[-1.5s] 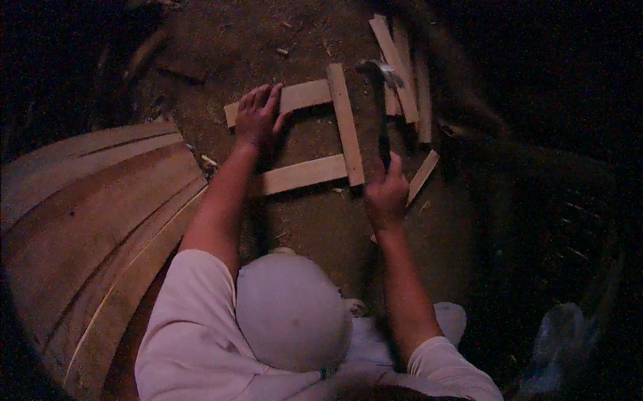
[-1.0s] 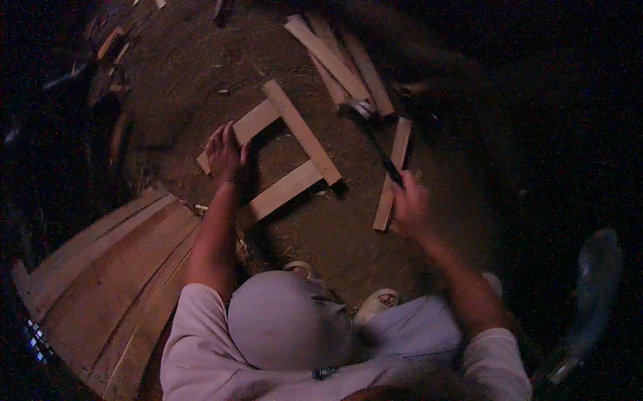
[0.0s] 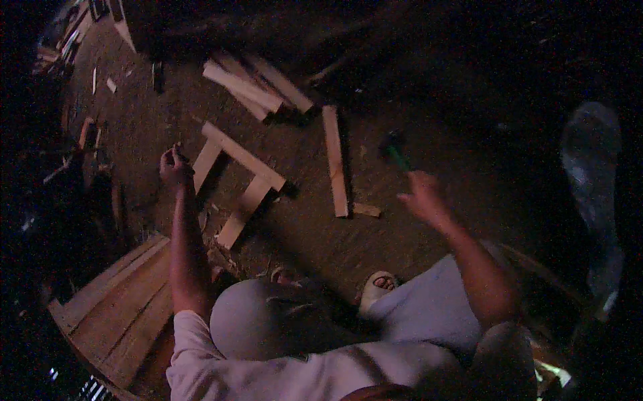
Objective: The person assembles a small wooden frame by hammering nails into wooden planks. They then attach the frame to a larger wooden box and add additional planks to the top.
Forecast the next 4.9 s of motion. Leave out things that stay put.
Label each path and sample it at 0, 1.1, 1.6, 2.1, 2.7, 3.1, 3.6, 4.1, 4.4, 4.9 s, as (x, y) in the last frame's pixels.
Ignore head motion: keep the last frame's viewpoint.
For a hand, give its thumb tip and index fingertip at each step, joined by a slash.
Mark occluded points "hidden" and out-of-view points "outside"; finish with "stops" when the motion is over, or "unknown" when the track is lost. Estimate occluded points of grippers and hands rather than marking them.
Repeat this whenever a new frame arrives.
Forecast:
claw hammer with green and black handle: (400, 160) (347, 333) (347, 333) (347, 333) (347, 333) (347, 333) (347, 333) (347, 333) (347, 333) (358, 298)
small metal nail: hidden hidden hidden hidden hidden hidden hidden outside outside (268, 360)
left hand: (176, 147)/(176, 147) (213, 309)/(230, 288) (237, 319)/(248, 304) (276, 320)/(270, 307) (291, 342)/(279, 336) outside outside outside/(346, 397) outside outside
right hand: (400, 194)/(406, 171) (401, 353)/(400, 338) (578, 270)/(580, 265) (587, 277)/(588, 272) (584, 302)/(585, 298) outside outside outside outside/(357, 398) (358, 311)/(365, 298)

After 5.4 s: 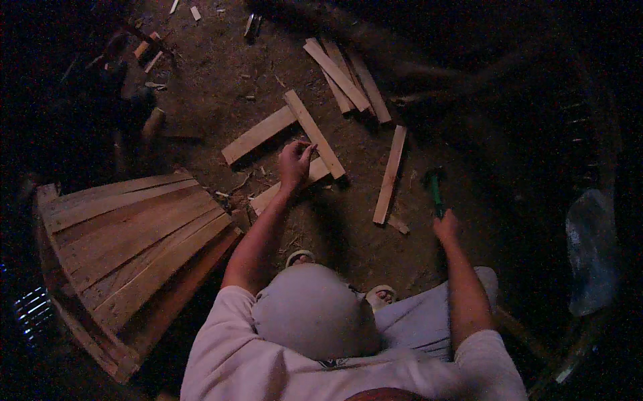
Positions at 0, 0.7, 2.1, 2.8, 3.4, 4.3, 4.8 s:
claw hammer with green and black handle: (437, 194) (385, 187) (385, 186) (356, 189) (362, 190) (356, 194) (366, 191)
small metal nail: (313, 146) (322, 156) (328, 158) (331, 159) stops
left hand: (313, 146)/(307, 145) (321, 155)/(316, 155) (326, 160)/(320, 158) (329, 162)/(322, 162) (330, 163)/(324, 162) (315, 165)/(311, 156) (306, 172)/(303, 165)
right hand: (435, 216)/(445, 212) (393, 209)/(404, 200) (390, 217)/(394, 210) (370, 220)/(372, 208) (371, 221)/(376, 209) (365, 225)/(370, 214) (368, 226)/(376, 213)

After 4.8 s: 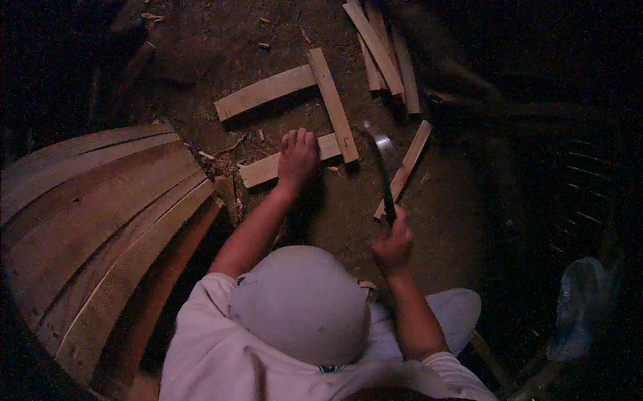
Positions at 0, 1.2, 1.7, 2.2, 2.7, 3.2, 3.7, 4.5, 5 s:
claw hammer with green and black handle: (386, 180) (373, 182) (373, 175) (377, 179) (384, 177) (379, 178) (382, 189) (379, 187) (407, 205)
left hand: (311, 146)/(308, 138) (348, 139)/(345, 132) (346, 136)/(342, 131) (348, 139)/(342, 135) (346, 138)/(342, 133) (349, 138)/(344, 133) (346, 148)/(343, 142) (308, 143)/(301, 132) (312, 145)/(306, 135)
right hand: (382, 217)/(391, 204) (374, 215)/(379, 209) (374, 209)/(383, 199) (378, 220)/(386, 207) (382, 215)/(391, 202) (378, 218)/(387, 205) (378, 225)/(386, 214) (383, 223)/(388, 212) (386, 220)/(392, 210)

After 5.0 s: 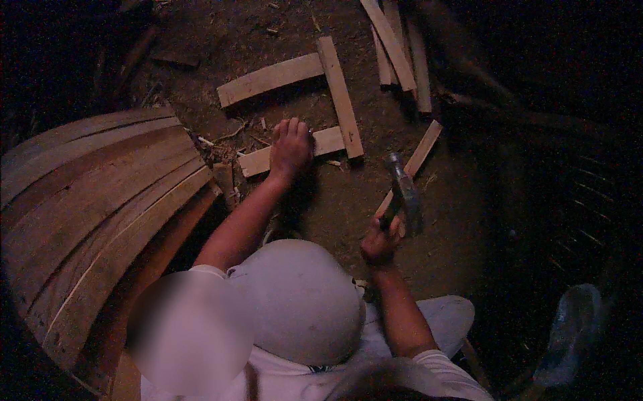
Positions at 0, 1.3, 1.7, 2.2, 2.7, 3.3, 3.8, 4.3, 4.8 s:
claw hammer with green and black handle: (396, 203) (375, 206) (383, 204) (364, 181) (376, 170) (408, 136) (407, 135) (424, 142) (431, 146)
small metal nail: (352, 137) (352, 137) (352, 137) hidden hidden (349, 115) (353, 107) (357, 103) (352, 149)
left hand: (306, 137)/(301, 126) (305, 136)/(300, 127) (302, 137)/(299, 128) (305, 135)/(300, 126) (316, 150)/(305, 128) (298, 141)/(299, 124) (290, 124)/(302, 114) (294, 123)/(304, 112) (319, 164)/(312, 139)
right hand: (373, 216)/(380, 207) (362, 213)/(367, 200) (361, 212)/(372, 202) (367, 212)/(373, 203) (374, 203)/(378, 197) (414, 184)/(417, 164) (437, 190)/(430, 151) (431, 185)/(431, 152) (421, 190)/(432, 175)

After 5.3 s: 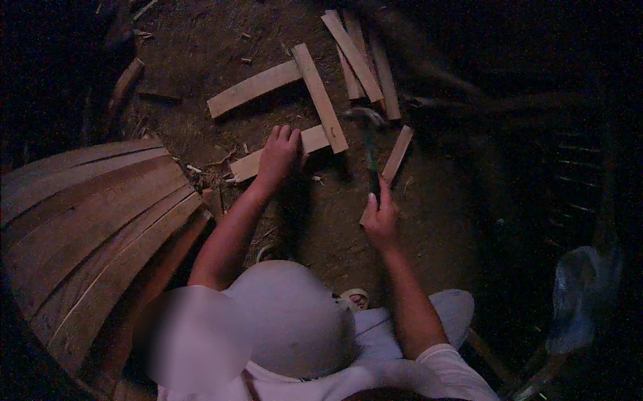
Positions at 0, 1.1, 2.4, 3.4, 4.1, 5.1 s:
claw hammer with green and black handle: (371, 158) (367, 162) (374, 163) (400, 163) (386, 177) (362, 167)
left hand: (303, 152)/(296, 131) (314, 149)/(306, 124) (317, 150)/(310, 124) stops
right hand: (373, 196)/(379, 176) (372, 205)/(378, 188) (373, 207)/(381, 195) (403, 182)/(405, 175) (399, 191)/(403, 178) (375, 198)/(380, 188)

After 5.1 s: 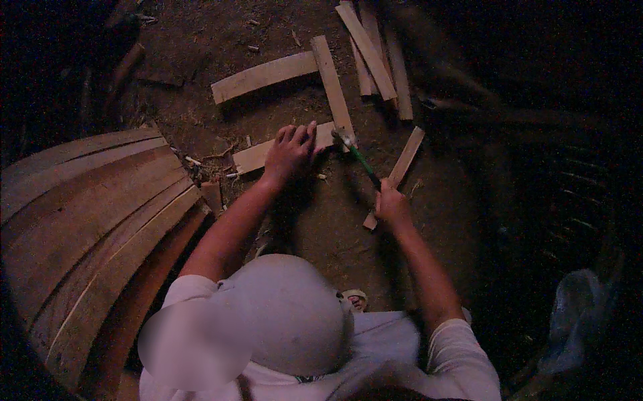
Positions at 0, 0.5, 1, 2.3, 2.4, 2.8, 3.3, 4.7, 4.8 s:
claw hammer with green and black handle: (364, 164) (388, 162) (370, 155) (365, 160) (365, 160) (366, 158) (367, 156) (401, 63) (384, 68)
small metal nail: hidden hidden hidden (324, 41) (323, 42) (325, 47) (329, 45) (367, 42) (364, 42)
left hand: (318, 148)/(313, 123) (318, 148)/(313, 122) (292, 125)/(291, 105) (318, 47)/(318, 38) (320, 49)/(321, 39) (318, 52)/(319, 39) (323, 51)/(323, 41) (363, 46)/(363, 41) (361, 46)/(363, 41)
right hand: (377, 195)/(381, 185) (374, 195)/(383, 181) (371, 186)/(378, 183) (361, 192)/(366, 189) (364, 191)/(369, 189) (365, 190)/(370, 188) (366, 188)/(371, 188) (392, 109)/(404, 90) (389, 115)/(399, 97)

